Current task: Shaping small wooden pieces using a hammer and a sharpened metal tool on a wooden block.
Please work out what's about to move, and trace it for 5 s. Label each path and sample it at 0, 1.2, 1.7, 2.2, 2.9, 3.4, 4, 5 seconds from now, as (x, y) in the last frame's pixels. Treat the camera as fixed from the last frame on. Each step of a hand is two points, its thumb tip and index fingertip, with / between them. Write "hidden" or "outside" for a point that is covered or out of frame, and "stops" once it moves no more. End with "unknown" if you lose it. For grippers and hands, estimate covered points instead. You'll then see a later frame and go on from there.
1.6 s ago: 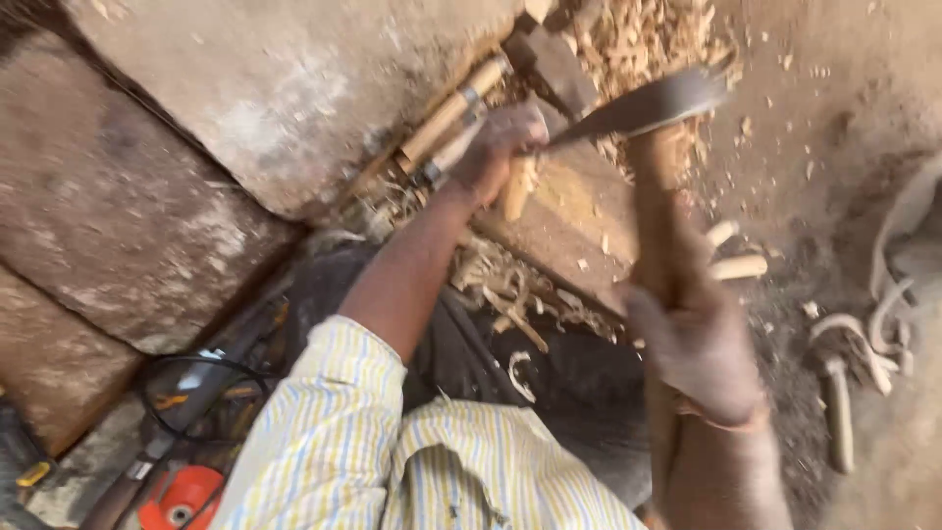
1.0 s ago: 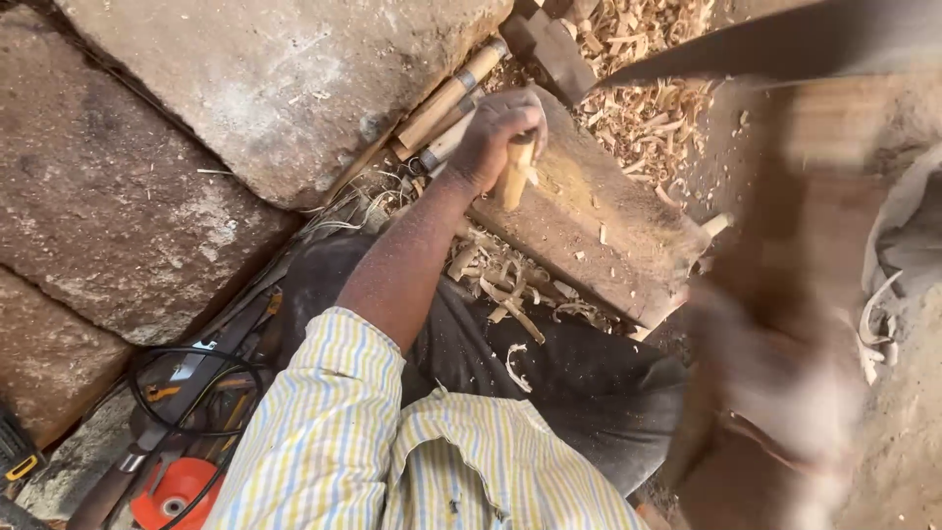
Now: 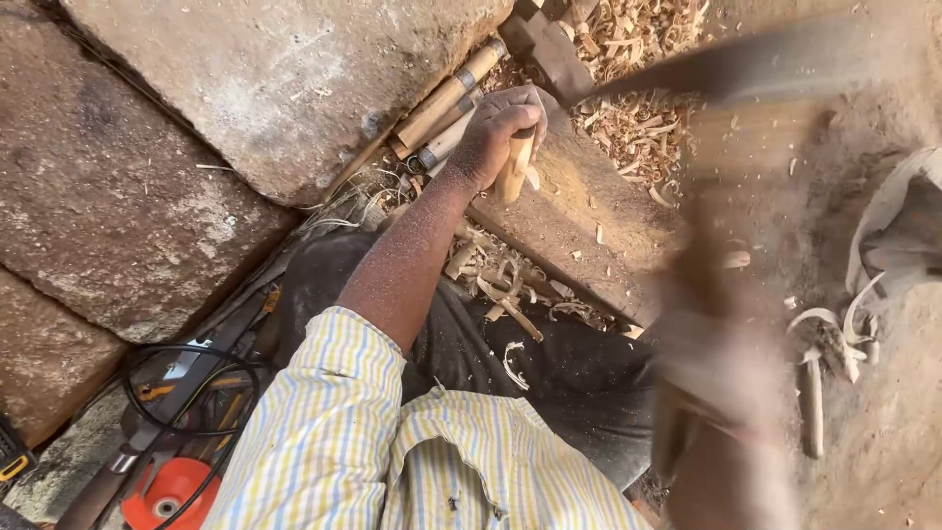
adze with metal head and wooden handle: (729, 221) (579, 225) (604, 228) (592, 231) (581, 249) (655, 221) (613, 220) (893, 224)
left hand: (535, 113)/(534, 127) (521, 100)/(524, 120) (514, 98)/(519, 120) (510, 97)/(513, 112) (501, 73)/(515, 87) (521, 107)/(519, 123) (531, 113)/(525, 130) (533, 105)/(528, 120)
right hand: (641, 287)/(671, 212) (578, 293)/(592, 209) (646, 295)/(684, 208) (593, 293)/(614, 211) (567, 303)/(597, 235) (629, 292)/(689, 214) (657, 294)/(710, 191) (601, 274)/(635, 177)

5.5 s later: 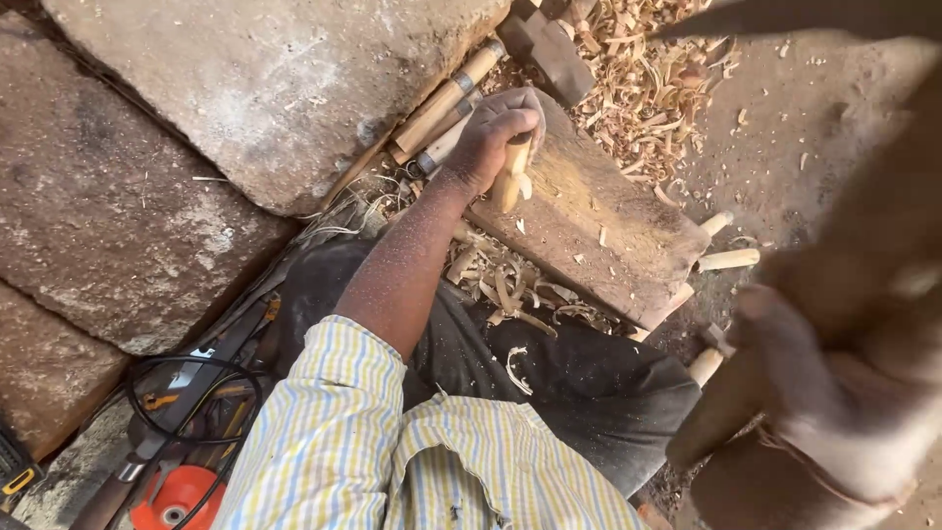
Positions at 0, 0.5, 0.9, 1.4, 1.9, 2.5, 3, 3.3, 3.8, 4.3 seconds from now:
adze with metal head and wooden handle: (876, 221) (859, 223) (613, 219) (572, 255) (574, 254) (577, 257) (577, 264) (581, 250) (575, 247) (591, 240)
left hand: (535, 120)/(532, 132) (527, 117)/(524, 133) (518, 116)/(518, 135) (517, 118)/(521, 130) (522, 112)/(522, 129) (513, 98)/(515, 121) (510, 83)/(524, 123) (525, 109)/(530, 127) (532, 128)/(528, 142) (534, 129)/(527, 145)
right hand: (729, 313)/(823, 235) (730, 318)/(740, 303) (613, 288)/(631, 229) (580, 308)/(580, 231) (626, 306)/(633, 258) (568, 309)/(587, 237) (560, 320)/(594, 247) (572, 309)/(594, 229) (618, 308)/(648, 221) (632, 298)/(695, 216)

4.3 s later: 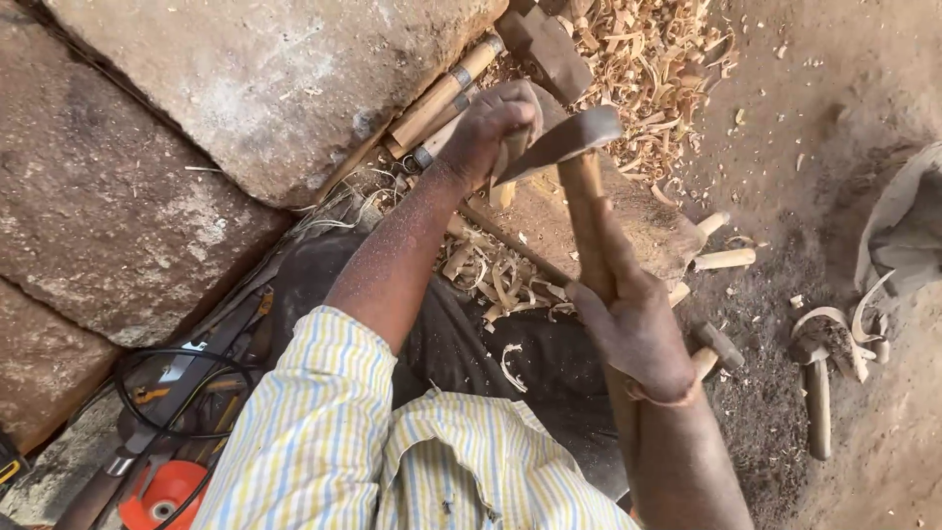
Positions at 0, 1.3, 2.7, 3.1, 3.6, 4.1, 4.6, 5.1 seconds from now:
adze with metal head and wooden handle: (592, 230) (842, 208) (642, 210) (568, 248) (569, 250) (586, 246) (608, 220) (597, 224)
left hand: (535, 115)/(527, 131) (528, 106)/(525, 118) (532, 106)/(529, 122) (527, 101)/(524, 121) (521, 96)/(520, 116) (518, 90)/(522, 115) (537, 107)/(528, 135) (529, 95)/(523, 126)
right hand: (630, 290)/(698, 207) (705, 287)/(850, 207) (600, 291)/(642, 210) (564, 298)/(579, 225) (560, 300)/(566, 223) (573, 308)/(601, 230) (614, 290)/(666, 199) (591, 291)/(619, 202)

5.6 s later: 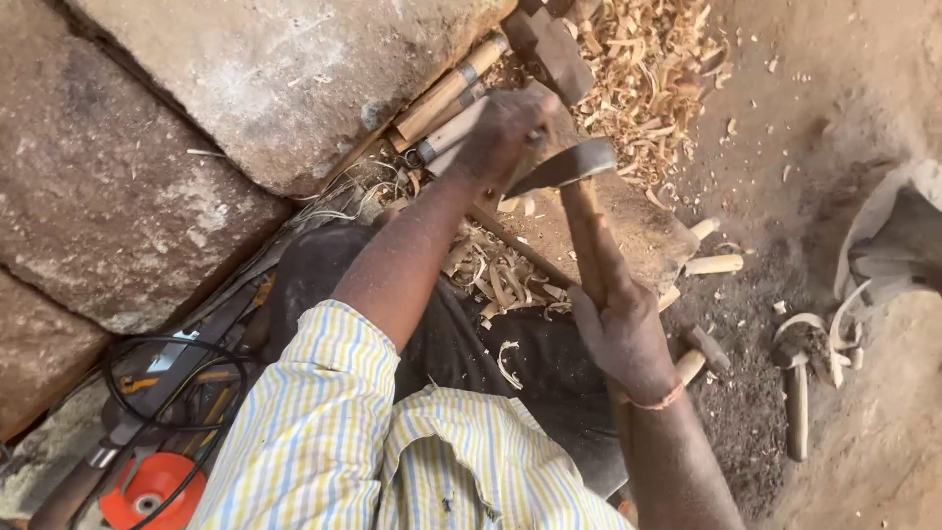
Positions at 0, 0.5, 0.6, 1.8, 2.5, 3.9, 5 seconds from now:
adze with metal head and wooden handle: (587, 241) (856, 247) (725, 247) (579, 251) (587, 246) (788, 246) (643, 225)
small pale wooden handle piece: (520, 172) (517, 160) (519, 162) (511, 155) (517, 160) (515, 161) (513, 167)
left hand: (548, 98)/(543, 129) (544, 101)/(536, 118) (543, 102)/(535, 120) (536, 89)/(532, 106) (539, 100)/(541, 112) (537, 112)/(532, 123) (546, 118)/(531, 130)
right hand: (583, 285)/(605, 214) (729, 311)/(889, 237) (650, 299)/(726, 207) (571, 295)/(598, 220) (573, 300)/(602, 224) (693, 299)/(853, 218) (631, 289)/(669, 221)

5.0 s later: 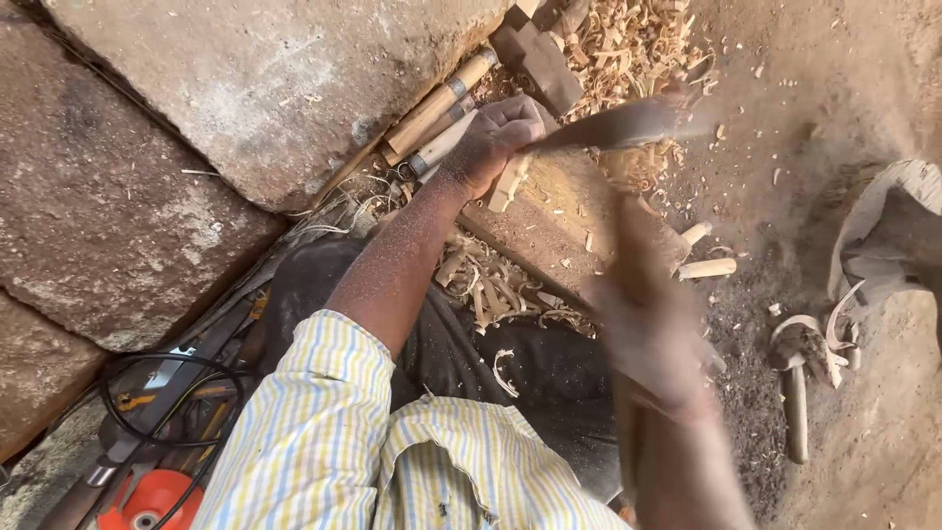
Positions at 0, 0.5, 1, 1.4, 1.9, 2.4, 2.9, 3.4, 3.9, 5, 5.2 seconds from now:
adze with metal head and wooden handle: (636, 233) (640, 235) (633, 235) (732, 246) (692, 250) (663, 243) (584, 269) (588, 259) (669, 251) (667, 230) (682, 239)
left hand: (541, 131)/(526, 142) (534, 124)/(527, 136) (525, 122)/(519, 133) (523, 119)/(518, 134) (523, 116)/(521, 127) (521, 110)/(519, 125) (507, 84)/(528, 112) (513, 96)/(521, 121) (512, 88)/(534, 126) (524, 96)/(525, 116) (535, 105)/(540, 121)
right hand: (626, 296)/(661, 229) (667, 298)/(799, 209) (658, 290)/(780, 201) (645, 305)/(728, 230) (632, 294)/(706, 219) (614, 293)/(668, 225) (565, 319)/(595, 247) (573, 309)/(600, 235) (628, 316)/(713, 237) (625, 303)/(706, 210) (637, 308)/(723, 215)

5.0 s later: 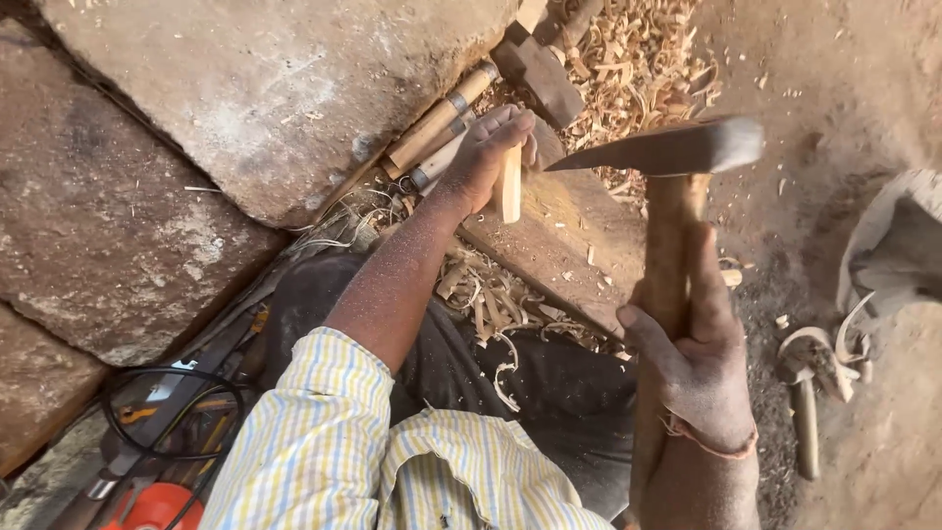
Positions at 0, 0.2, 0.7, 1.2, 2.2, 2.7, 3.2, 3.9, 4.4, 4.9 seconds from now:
adze with metal head and wooden handle: (667, 253) (682, 262) (637, 275) (590, 286) (634, 266) (612, 260) (708, 274) (655, 265) (676, 268) (672, 266)
small pale wooden handle piece: (509, 183) (521, 187) (522, 189) (522, 190) (522, 205) (520, 208) (521, 195) stops
left hand: (529, 122)/(531, 139) (540, 129)/(546, 144) (547, 132)/(545, 146) (538, 120)/(544, 154) (548, 144)/(539, 162) (550, 139)/(541, 160) (544, 151)/(538, 162) stops
right hand: (627, 324)/(704, 235) (639, 329)/(721, 239) (610, 327)/(664, 262) (579, 332)/(599, 263) (641, 309)/(720, 225) (608, 316)/(672, 235) (635, 338)/(701, 260) (617, 316)/(682, 227) (631, 324)/(662, 262) (625, 323)/(703, 236)

